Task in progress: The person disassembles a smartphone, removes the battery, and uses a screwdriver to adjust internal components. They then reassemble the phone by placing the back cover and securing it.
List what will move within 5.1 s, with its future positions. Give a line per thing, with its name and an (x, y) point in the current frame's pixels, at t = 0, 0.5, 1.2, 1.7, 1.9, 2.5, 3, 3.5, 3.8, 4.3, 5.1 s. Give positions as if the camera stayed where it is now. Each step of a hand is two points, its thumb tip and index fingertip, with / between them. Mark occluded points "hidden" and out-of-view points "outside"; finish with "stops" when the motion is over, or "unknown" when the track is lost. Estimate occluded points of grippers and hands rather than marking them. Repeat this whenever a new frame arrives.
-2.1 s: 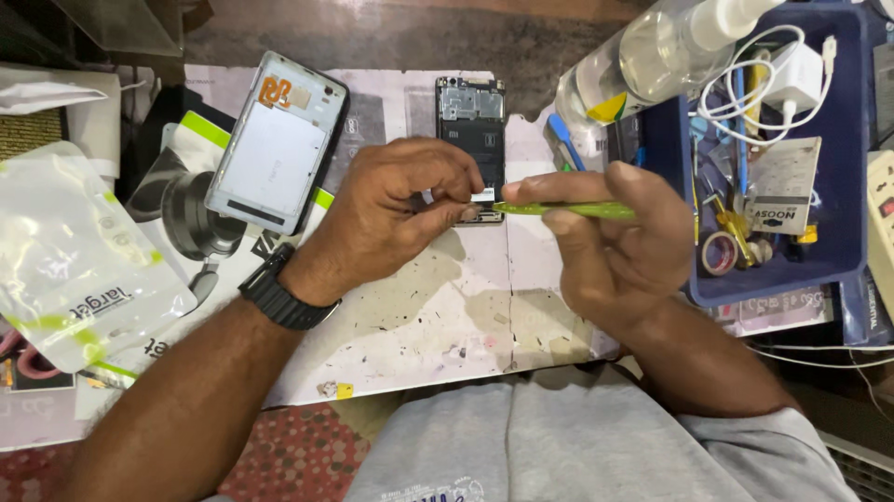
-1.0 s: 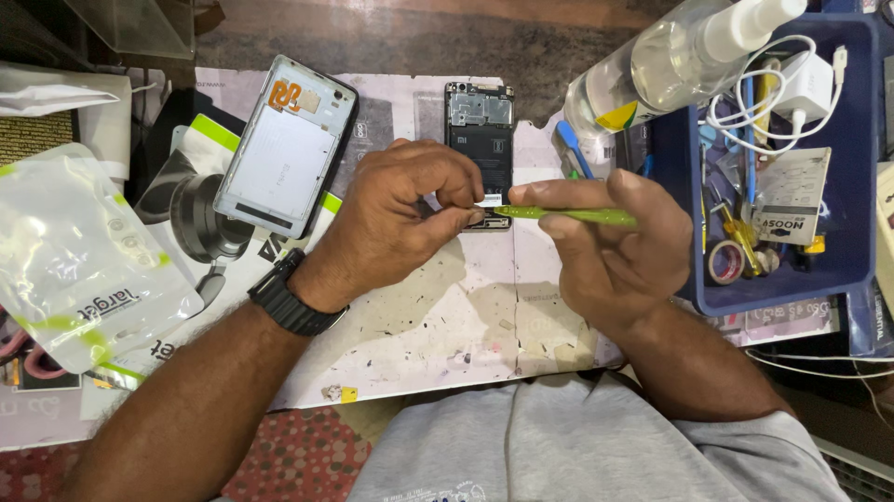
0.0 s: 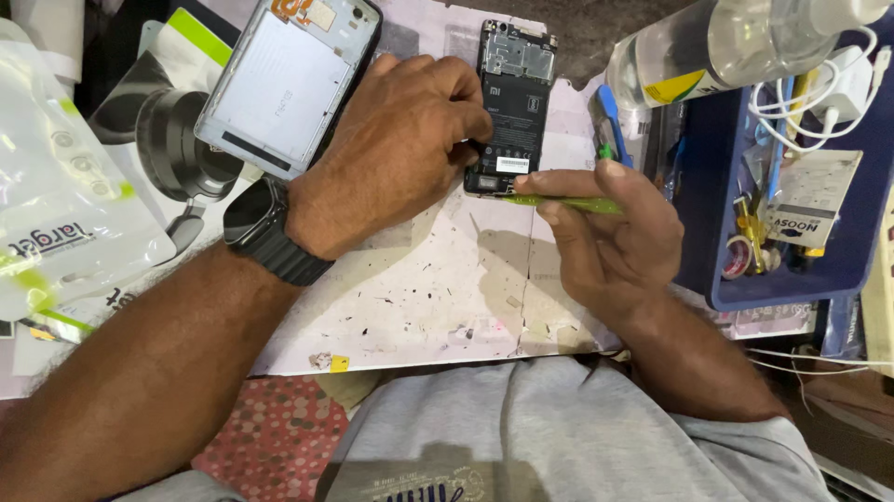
green precision screwdriver: (566, 202) (542, 195) (522, 197) (504, 198) (488, 198) (494, 196) (504, 196) (504, 198) (506, 193) (508, 183) (515, 179)
right hand: (552, 204)/(610, 158) (532, 200)/(577, 147) (511, 208)/(551, 146) (492, 214)/(517, 164) (502, 199)/(507, 156) (520, 197)/(512, 162) (517, 196)/(517, 163) (496, 221)/(509, 174) (500, 214)/(510, 179) (512, 191)/(522, 160) (507, 186)/(521, 143)

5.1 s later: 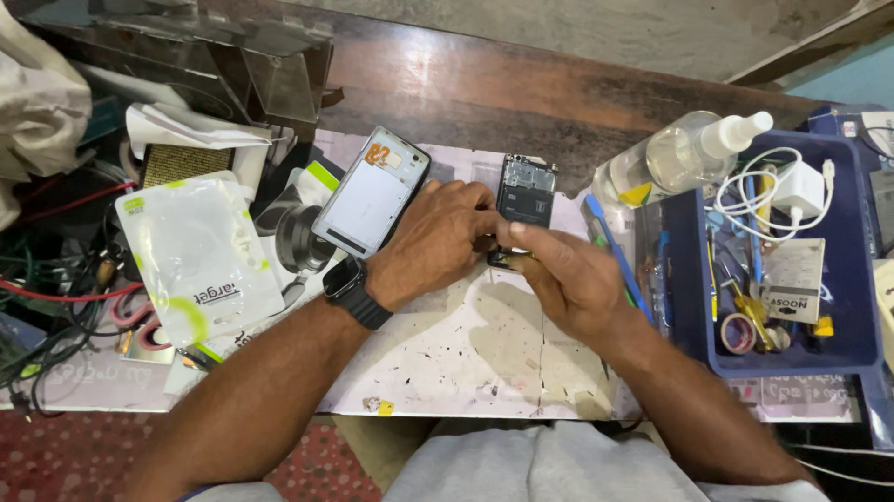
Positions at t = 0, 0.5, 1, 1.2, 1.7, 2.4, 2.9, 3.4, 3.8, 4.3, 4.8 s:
green precision screwdriver: (517, 255) (505, 259) (519, 256) (526, 249) (400, 192) (421, 182) (613, 240) (616, 235) (598, 234) (598, 240) (587, 244)
left hand: (488, 243)/(501, 240) (485, 237)/(489, 240) (491, 235)/(495, 237) (488, 236)/(497, 235) (498, 240)/(503, 206) (501, 257)/(495, 244) (497, 236)/(496, 227) (509, 253)/(513, 239) (510, 257)/(511, 243) (507, 255)/(505, 247) (508, 254)/(499, 249)
right hand: (514, 262)/(517, 230) (509, 264)/(508, 231) (521, 255)/(523, 223) (532, 243)/(536, 215) (402, 185)/(393, 147) (422, 175)/(421, 134) (617, 235)/(661, 204) (618, 231)/(659, 199) (601, 237)/(640, 199) (599, 238)/(641, 204) (588, 243)/(632, 201)

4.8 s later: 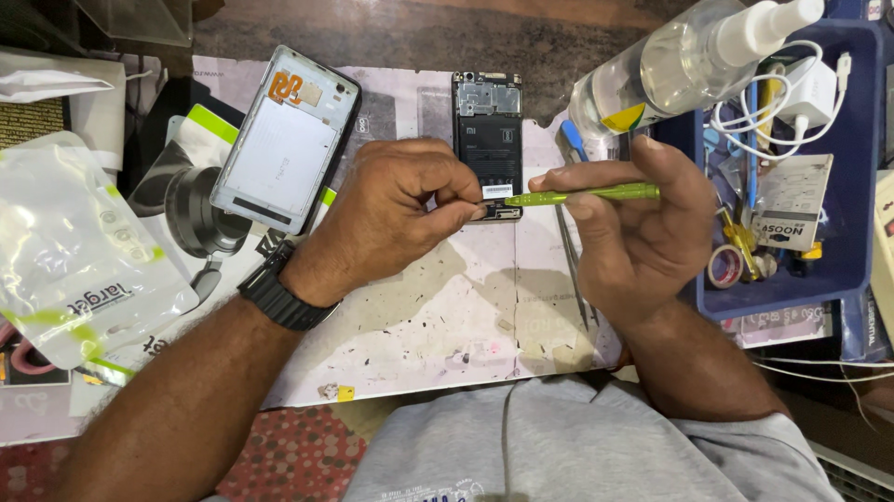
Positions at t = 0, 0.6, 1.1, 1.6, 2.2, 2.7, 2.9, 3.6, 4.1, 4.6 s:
green precision screwdriver: (581, 195) (570, 209) (573, 207) (571, 201) (608, 220) (592, 211) (589, 209) (600, 209) (592, 211) (586, 212)
left hand: (479, 208)/(467, 204) (476, 206)/(463, 204) (477, 207)/(464, 205) (476, 206)/(464, 204) (463, 222)/(467, 195) stops
right hand: (581, 190)/(646, 136) (567, 207)/(629, 164) (564, 204)/(628, 161) (564, 199)/(620, 163) (596, 221)/(666, 182) (579, 216)/(627, 176) (578, 214)/(625, 176) (592, 214)/(645, 177) (578, 219)/(626, 175) (577, 218)/(630, 179)

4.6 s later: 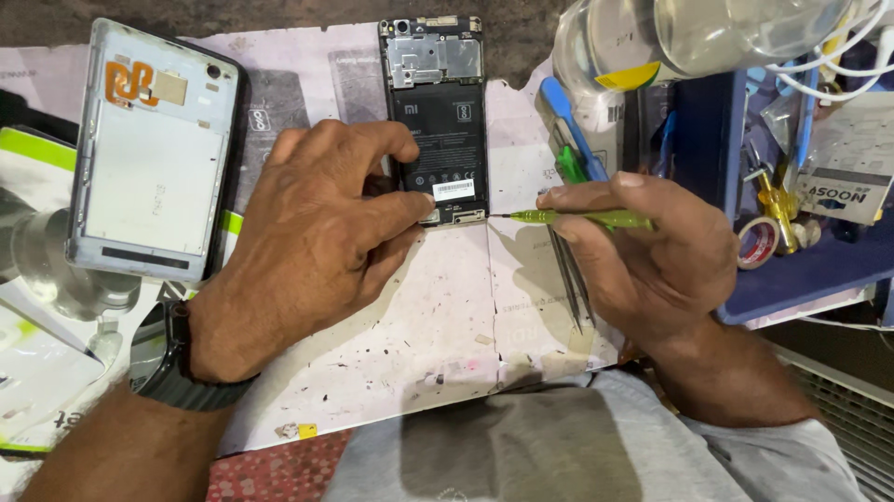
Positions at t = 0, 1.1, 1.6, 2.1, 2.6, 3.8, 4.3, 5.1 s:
green precision screwdriver: (576, 218) (508, 247) (517, 256) (493, 268) (497, 270) (496, 247) (502, 242) (561, 233)
opened smartphone with black battery: (434, 121) (428, 144) (424, 149) (414, 166) (410, 168) (415, 145) (415, 140) (404, 158)
white phone back cover with orange marking: (154, 151) (154, 151) (154, 151) (154, 151) (154, 151) (154, 151) (154, 151) (169, 117)
left hand: (417, 239)/(422, 216) (406, 250)/(418, 222) (402, 248)/(418, 229) (387, 251)/(407, 246) (393, 250)/(391, 257) (400, 233)/(404, 230) (404, 234)/(406, 228) (278, 139)/(258, 118)
right hand: (565, 220)/(633, 179) (519, 243)/(523, 218) (517, 254)/(542, 237) (524, 251)/(525, 244) (524, 255)/(530, 242) (508, 237)/(513, 221) (497, 237)/(514, 214) (561, 216)/(620, 200)

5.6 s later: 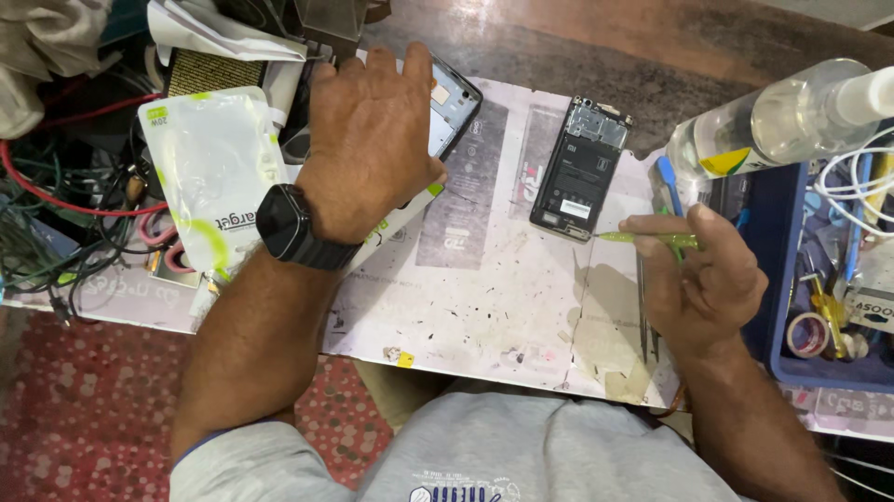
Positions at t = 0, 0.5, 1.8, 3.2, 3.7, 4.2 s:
green precision screwdriver: (647, 238) (641, 244) (617, 247) (591, 200) (575, 189) (643, 181)
opened smartphone with black battery: (581, 169) (581, 169) (581, 169) (591, 167) (562, 169) (599, 184)
white phone back cover with orange marking: (450, 112) (449, 111) (463, 135) (447, 146) (438, 153) (451, 153)
left hand: (434, 171)/(410, 73) (440, 173)/(409, 86) (458, 96)/(452, 89) (438, 103)/(419, 80) (445, 83)/(429, 58) (450, 90)/(426, 80)
right hand: (647, 236)/(701, 210) (643, 237)/(688, 209) (607, 246)/(631, 210) (542, 224)/(613, 175) (550, 219)/(611, 167) (602, 213)/(631, 166)

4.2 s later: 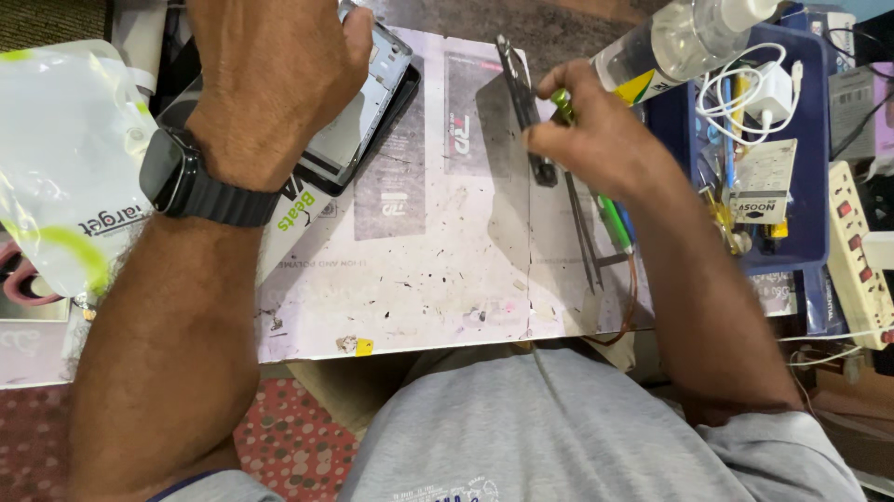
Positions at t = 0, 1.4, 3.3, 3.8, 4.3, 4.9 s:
green precision screwdriver: (563, 103) (510, 223) (648, 35) (500, 43) (522, 92) (526, 188)
opened smartphone with black battery: (525, 112) (508, 162) (508, 162) (508, 162) (508, 162) (505, 151)
white phone back cover with orange marking: (366, 98) (394, 165) (419, 201) stops
black smartphone: (377, 128) (377, 128) hidden (346, 64) (342, 107) (336, 161)
left hand: (353, 18)/(323, 7) outside unknown
right hand: (532, 142)/(548, 91) (471, 157)/(469, 154) (561, 48)/(568, 30) (457, 64)/(454, 44) (494, 115)/(508, 97) (502, 219)/(528, 173)

